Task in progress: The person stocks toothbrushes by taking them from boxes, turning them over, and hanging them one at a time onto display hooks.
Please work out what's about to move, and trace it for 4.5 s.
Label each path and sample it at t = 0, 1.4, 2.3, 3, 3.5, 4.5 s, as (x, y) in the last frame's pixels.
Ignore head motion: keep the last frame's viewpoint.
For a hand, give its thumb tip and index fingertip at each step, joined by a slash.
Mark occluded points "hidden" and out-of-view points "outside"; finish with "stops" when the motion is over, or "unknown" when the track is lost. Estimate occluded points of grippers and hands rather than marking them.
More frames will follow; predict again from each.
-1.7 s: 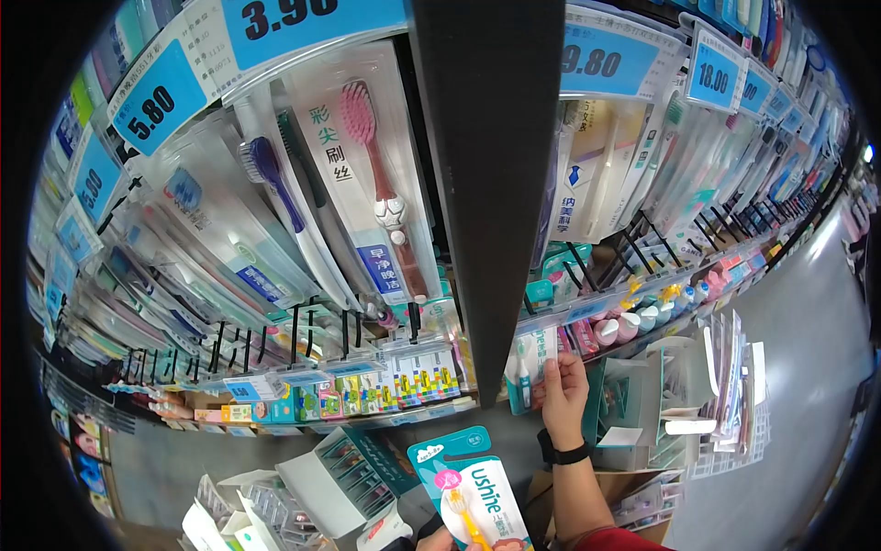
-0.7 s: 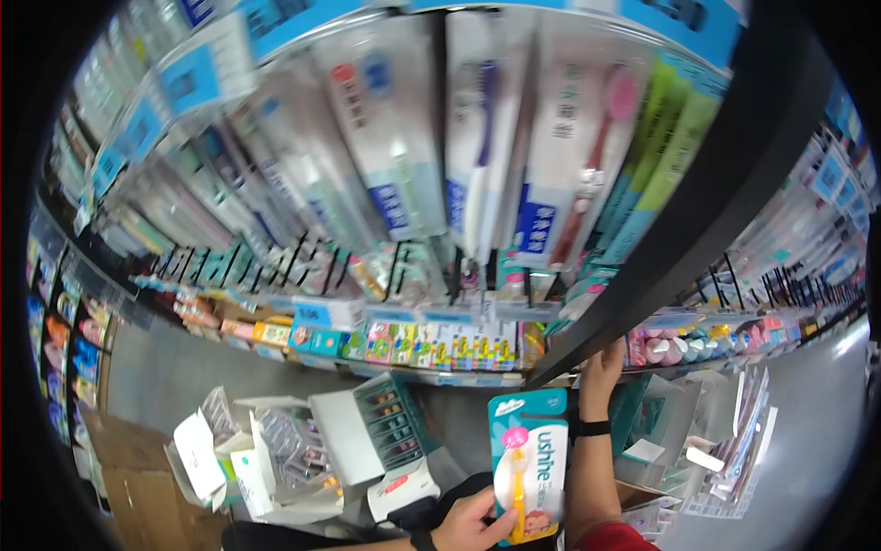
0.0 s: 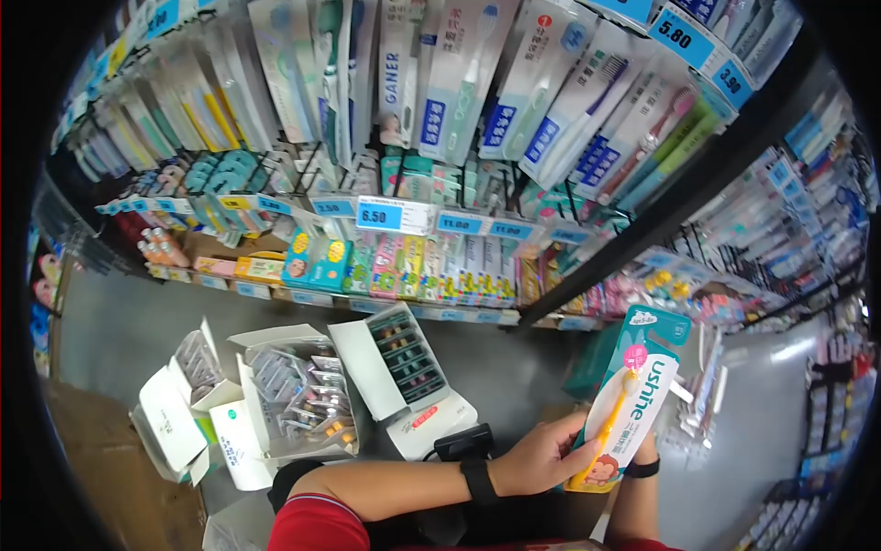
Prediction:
yellow Ushine children's toothbrush pack: (626, 399) (388, 323) (404, 334) (448, 347) (443, 404) (407, 422)
left hand: (593, 448)/(601, 429) (380, 336)/(394, 324) (397, 354)/(411, 341) (438, 378)/(448, 356) (447, 448)/(442, 426) (415, 459)/(389, 428)
right hand: (627, 403)/(614, 389) outside unknown

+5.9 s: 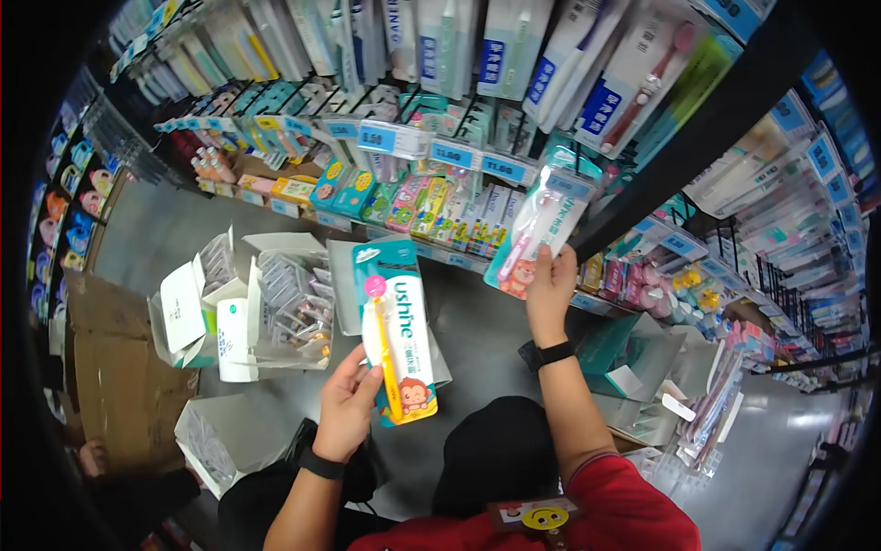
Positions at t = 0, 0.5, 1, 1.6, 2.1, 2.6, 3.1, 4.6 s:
yellow Ushine children's toothbrush pack: (395, 331) (401, 325) (378, 316) (494, 282) (493, 283) (497, 276) (516, 276) (496, 286)
left hand: (379, 370)/(377, 340) (384, 363)/(381, 335) (390, 308)/(413, 316) (497, 275)/(512, 279) (506, 263)/(511, 260) (503, 264)/(507, 262) (491, 256)/(490, 256) (486, 262)/(497, 274)
right hand: (547, 247)/(544, 241) (554, 255)/(552, 249) (554, 254)/(550, 250) (547, 251)/(544, 255) (578, 200)/(591, 197) (579, 195)/(587, 205) (573, 190)/(585, 207) (620, 255)/(633, 250)

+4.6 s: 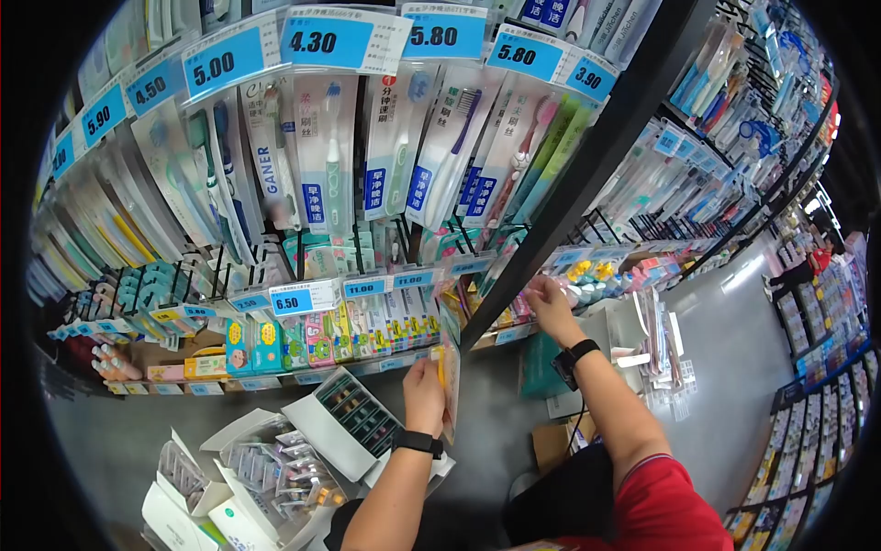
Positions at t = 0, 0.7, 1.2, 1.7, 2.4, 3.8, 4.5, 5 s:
yellow Ushine children's toothbrush pack: (449, 372) (462, 374) (467, 383) (468, 394) (499, 417) (505, 444) (481, 417) (480, 421)
teal-and-white Ushine children's toothbrush pack: hidden hidden hidden (533, 311) (542, 359) (492, 391) (469, 340) (463, 344)
left hand: (430, 358)/(444, 362) (443, 360)/(458, 365) (450, 366)/(464, 371) (458, 374)/(470, 383) (513, 403)/(501, 391) (515, 417)/(510, 418) (469, 407)/(456, 401) (464, 412)/(444, 403)
right hand: (526, 290)/(532, 279) (513, 272)/(516, 270) (519, 269)/(523, 268) (545, 272)/(542, 267) (552, 325)/(547, 322) (508, 390)/(505, 389) (488, 360)/(487, 357) (483, 362)/(481, 363)

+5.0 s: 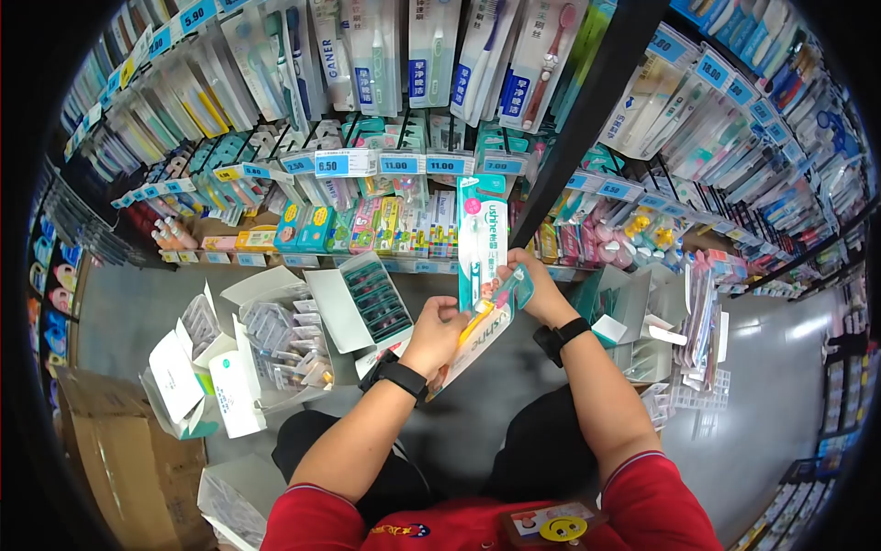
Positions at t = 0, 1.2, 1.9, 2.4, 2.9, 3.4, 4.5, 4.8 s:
yellow Ushine children's toothbrush pack: (480, 331) (498, 341) (497, 341) (495, 345) (493, 346) (487, 348) (487, 335) (489, 335)
teal-and-white Ushine children's toothbrush pack: (483, 244) (480, 239) (476, 230) (487, 212) (475, 196) (470, 188) hidden hidden
left hand: (465, 313)/(452, 302) (477, 328)/(452, 302) (478, 326)/(452, 302) (479, 327)/(455, 305) (475, 329)/(460, 305) (469, 328)/(462, 307) (478, 317)/(488, 329) (476, 329)/(483, 330)
right hand: (498, 267)/(498, 268) (497, 265)/(498, 263) (499, 257)/(500, 256) (505, 245)/(506, 242) (502, 232)/(502, 230) (494, 222)/(488, 229) (546, 203)/(561, 192) (544, 209)/(546, 208)

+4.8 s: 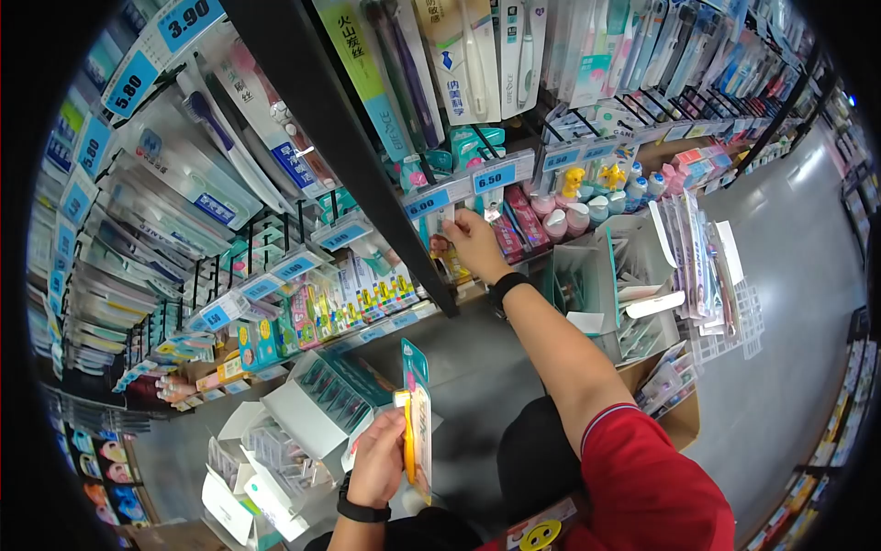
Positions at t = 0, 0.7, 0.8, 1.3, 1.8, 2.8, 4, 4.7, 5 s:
yellow Ushine children's toothbrush pack: (416, 417) (423, 404) (423, 404) (425, 409) (419, 428) (412, 402) (352, 455) (330, 439) (329, 436)
blue Ushine children's toothbrush pack: (443, 234) (471, 251) (472, 251) (534, 334) (544, 337) (484, 277) (455, 235) hidden hidden
left hand: (396, 420)/(411, 412) (410, 423)/(408, 407) (410, 423)/(407, 407) (406, 421)/(412, 405) (395, 412)/(419, 389) (403, 418)/(398, 403) (347, 479)/(338, 464) (323, 469)/(319, 451) (323, 461)/(318, 445)
right hand: (445, 228)/(450, 223) (485, 245)/(478, 244) (489, 248)/(482, 247) (528, 315)/(521, 331) (538, 341)/(535, 384) (506, 275)/(506, 280) (467, 220)/(473, 223) (412, 206)/(396, 186) (410, 191)/(399, 174)

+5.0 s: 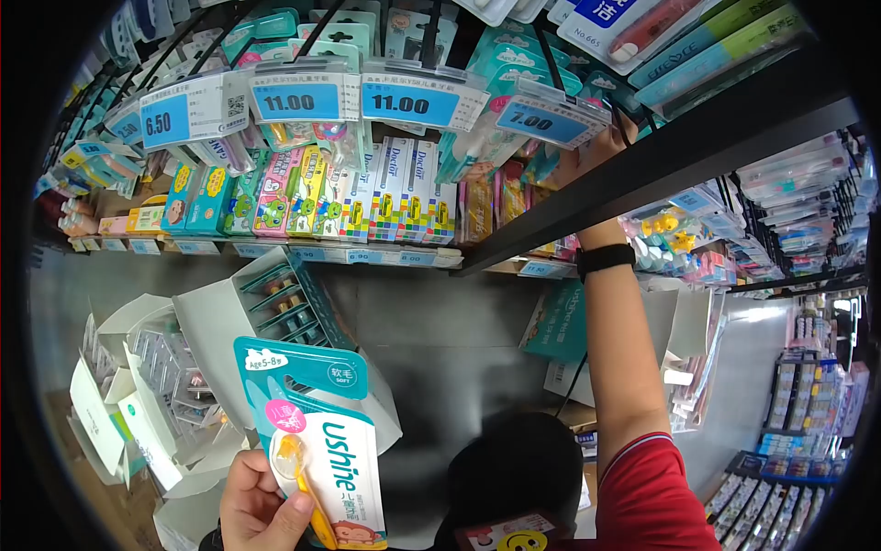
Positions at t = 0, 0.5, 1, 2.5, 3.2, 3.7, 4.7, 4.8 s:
yellow Ushine children's toothbrush pack: (321, 448) (319, 438) (352, 439) (265, 470) (268, 448) (264, 453) (308, 464) (323, 467)
pink Ushine toothbrush pack with yellow bottom edge: hidden hidden hidden hidden hidden hidden (536, 211) (542, 235)
left hand: (311, 498)/(293, 459) (315, 495)/(300, 453) (352, 497)/(342, 458) (267, 499)/(253, 447) (266, 468)/(259, 444) (259, 471)/(252, 448) (310, 491)/(262, 438) (322, 492)/(254, 423)
right hand: (573, 129)/(585, 105) (563, 146)/(581, 124) (545, 222)/(543, 203) (498, 173)/(496, 160) (495, 136)/(499, 124) (488, 131)/(493, 116) (553, 211)/(560, 197) (557, 230)/(567, 220)

